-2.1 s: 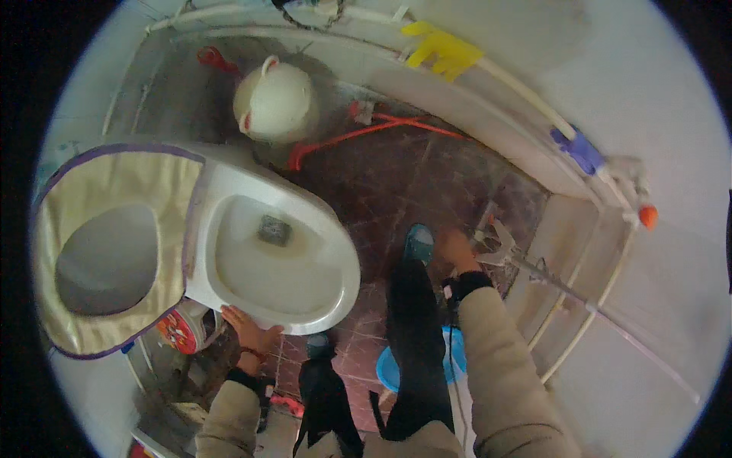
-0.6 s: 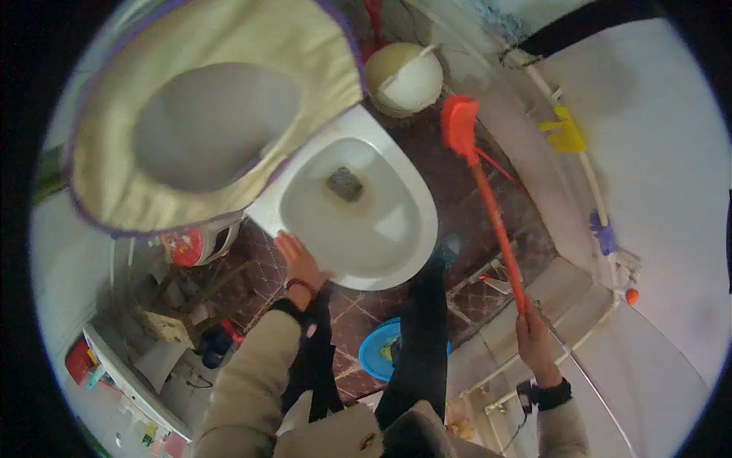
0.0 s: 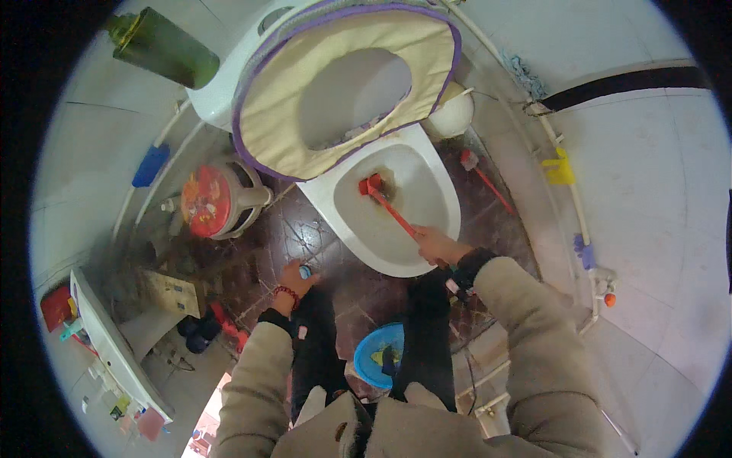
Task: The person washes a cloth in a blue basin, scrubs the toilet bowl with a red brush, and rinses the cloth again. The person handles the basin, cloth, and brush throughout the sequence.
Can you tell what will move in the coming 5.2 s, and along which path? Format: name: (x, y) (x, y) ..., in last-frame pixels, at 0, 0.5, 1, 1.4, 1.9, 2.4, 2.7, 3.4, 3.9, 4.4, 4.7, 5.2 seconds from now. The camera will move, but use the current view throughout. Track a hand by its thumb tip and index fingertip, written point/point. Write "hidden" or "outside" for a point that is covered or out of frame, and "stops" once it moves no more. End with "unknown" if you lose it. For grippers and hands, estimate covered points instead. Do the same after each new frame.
red long-handled toilet brush: (391, 210) (394, 218) (405, 220) (408, 222) (397, 243) (360, 205) (350, 220) (361, 232) (380, 225) (395, 213) (373, 213) (369, 211)
left hand: (319, 277)/(298, 259) (340, 276)/(323, 256) (329, 284)/(317, 268) (324, 283)/(314, 268) (322, 283)/(313, 269) (334, 280)/(328, 269) (316, 275)/(312, 269) (314, 278)/(313, 271) (321, 278)/(318, 271) (318, 282)/(316, 274) stops
right hand: (418, 243)/(413, 244) (417, 242)/(404, 239) (421, 257)/(411, 249) (424, 252)/(417, 250) (437, 290)/(432, 277) (425, 226)/(421, 213) (414, 241)/(412, 230) (445, 243)/(439, 236) (456, 254)/(450, 241) (475, 251)/(470, 230) (431, 230)/(428, 223) (433, 226)/(433, 224)

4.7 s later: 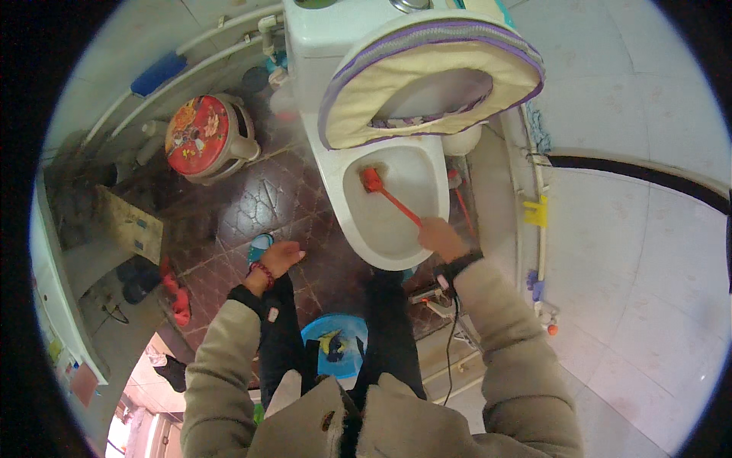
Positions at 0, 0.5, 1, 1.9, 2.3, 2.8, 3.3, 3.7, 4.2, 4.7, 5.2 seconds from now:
red long-handled toilet brush: (396, 202) (396, 198) (387, 198) (387, 203) (392, 207) (413, 196) (379, 213) (392, 213) (376, 204) (391, 205) (381, 205)
left hand: (301, 254)/(298, 247) (298, 253)/(295, 249) (300, 254)/(297, 248) (298, 258)/(295, 248) (303, 258)/(301, 250) (298, 248)/(295, 243) (303, 252)/(300, 244) (288, 255)/(284, 248) (305, 254)/(303, 245) (388, 251)/(391, 228) (376, 257)/(381, 239)
right hand: (424, 232)/(421, 225) (428, 229)/(426, 227) (408, 231)/(408, 223) (408, 239)/(407, 233) (411, 239)/(412, 232) (439, 233)/(444, 232) (371, 251)/(371, 260) (386, 270)/(385, 278) (364, 247)/(365, 251) (373, 240)/(374, 233) (357, 251)/(355, 255)

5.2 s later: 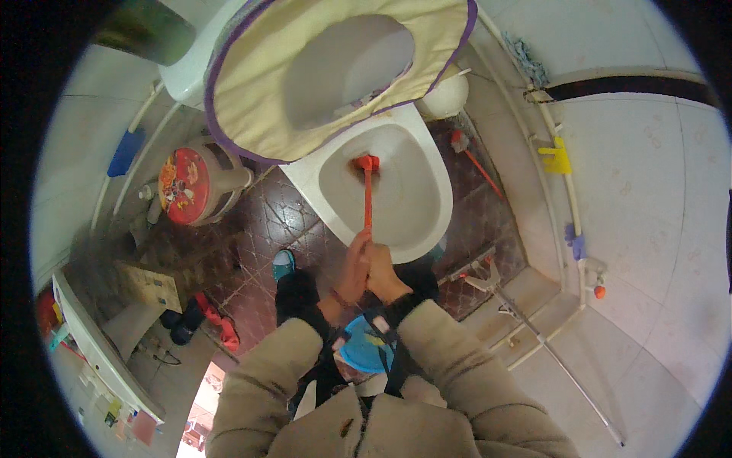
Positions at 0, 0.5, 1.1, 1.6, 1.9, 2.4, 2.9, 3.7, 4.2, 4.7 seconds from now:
red long-handled toilet brush: (368, 199) (376, 205) (374, 198) (388, 205) (401, 197) (387, 199) (384, 185) (385, 188) (407, 209) (433, 216)
left hand: (366, 262)/(369, 239) (376, 249)/(379, 236) (389, 246)/(390, 235) (425, 272)/(420, 244) (444, 270)/(442, 229) (436, 250)/(434, 230) (403, 271)/(405, 255) (360, 263)/(363, 247) (352, 250)/(354, 242) (362, 253)/(361, 247)
right hand: (353, 255)/(355, 259) (362, 243)/(359, 237) (371, 240)/(369, 231) (405, 253)/(409, 248) (430, 223)/(436, 239) (416, 238)/(416, 251) (408, 221)/(409, 218) (413, 218)/(414, 218) (458, 264)/(458, 247) (505, 272)/(498, 255)

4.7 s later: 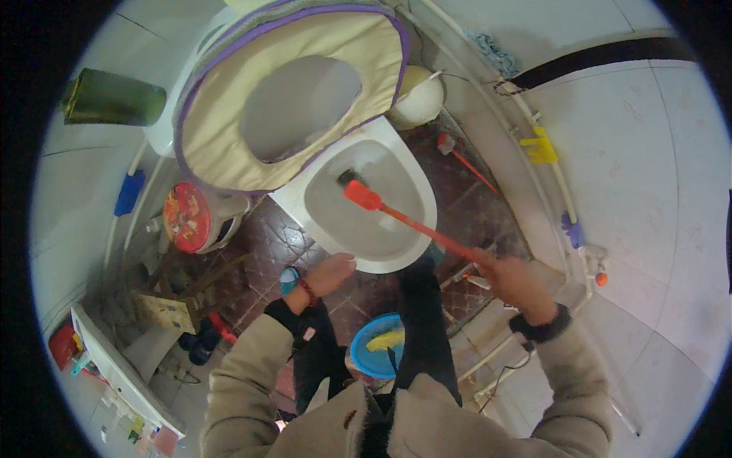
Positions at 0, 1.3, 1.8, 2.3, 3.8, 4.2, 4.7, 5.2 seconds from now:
red long-handled toilet brush: (414, 224) (456, 140) stops
sponge mop with metal handle: (618, 411) (618, 411) (618, 411) (569, 385) (344, 351) (285, 366) (240, 399) (466, 396)
left hand: (351, 266)/(352, 260) (347, 270)/(340, 248) (341, 268)/(335, 245) (358, 274)/(366, 242) (224, 429)/(228, 425) (168, 439)/(179, 440) unknown
right hand: (488, 272)/(481, 256) (511, 312)/(511, 303) (559, 369)/(557, 374) (562, 333)/(561, 332) (368, 399)/(378, 387) (314, 357)/(305, 341) (245, 349)/(243, 351) (432, 334)/(428, 333)

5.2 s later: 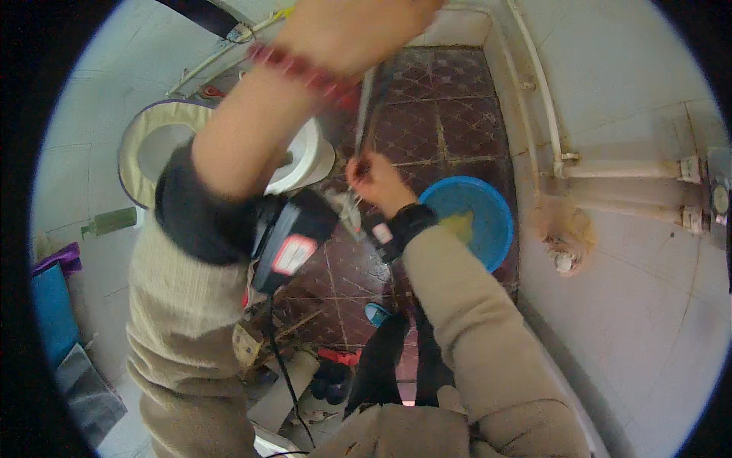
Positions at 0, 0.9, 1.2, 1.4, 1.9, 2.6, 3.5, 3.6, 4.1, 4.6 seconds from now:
sponge mop with metal handle: (365, 132) (535, 123) (492, 151) stops
left hand: outside/(417, 11) (318, 147)/(308, 143) (385, 228)/(377, 226) (412, 253)/(411, 256) (450, 229)/(436, 228) (452, 214)/(460, 218) (443, 218)/(447, 219) (444, 217)/(452, 220) (443, 213)/(449, 212) (440, 226)/(437, 211)
right hand: (364, 153)/(359, 156) (568, 123)/(553, 121) (501, 206)/(503, 204) (472, 249)/(482, 230) (463, 250)/(457, 233) (448, 233)/(452, 235) (458, 230)/(464, 219) (455, 226)/(454, 221) (445, 226)/(449, 223) (463, 233)/(459, 220)

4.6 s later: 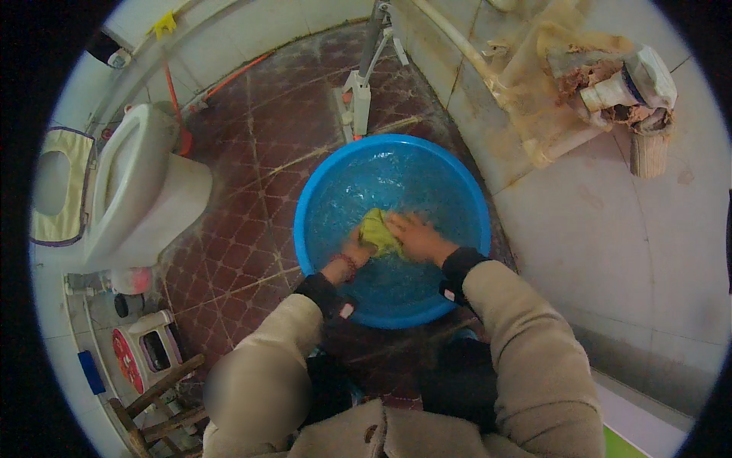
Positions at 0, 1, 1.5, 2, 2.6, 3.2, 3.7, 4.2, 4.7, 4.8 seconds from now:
yellow cloth: (380, 232) (389, 235) (381, 234) (364, 216) (376, 229) (357, 242) (374, 221) (368, 232) (387, 234) (392, 230)
left hand: (371, 245)/(363, 224) (367, 217)/(379, 217) (362, 218)/(381, 229) (364, 217)/(366, 214) (365, 225)/(363, 226) (360, 218)/(372, 222) (345, 212)/(341, 205) (355, 230)/(353, 226) (336, 211)/(328, 215) (344, 215)/(334, 215)
right hand: (404, 240)/(392, 219) (398, 215)/(408, 206) (387, 232)/(387, 216) (349, 224)/(352, 225) (394, 251)/(385, 230) (341, 240)/(346, 231) (413, 207)/(427, 189) (392, 231)/(397, 210) (417, 200)/(421, 182) (413, 221)/(411, 192)

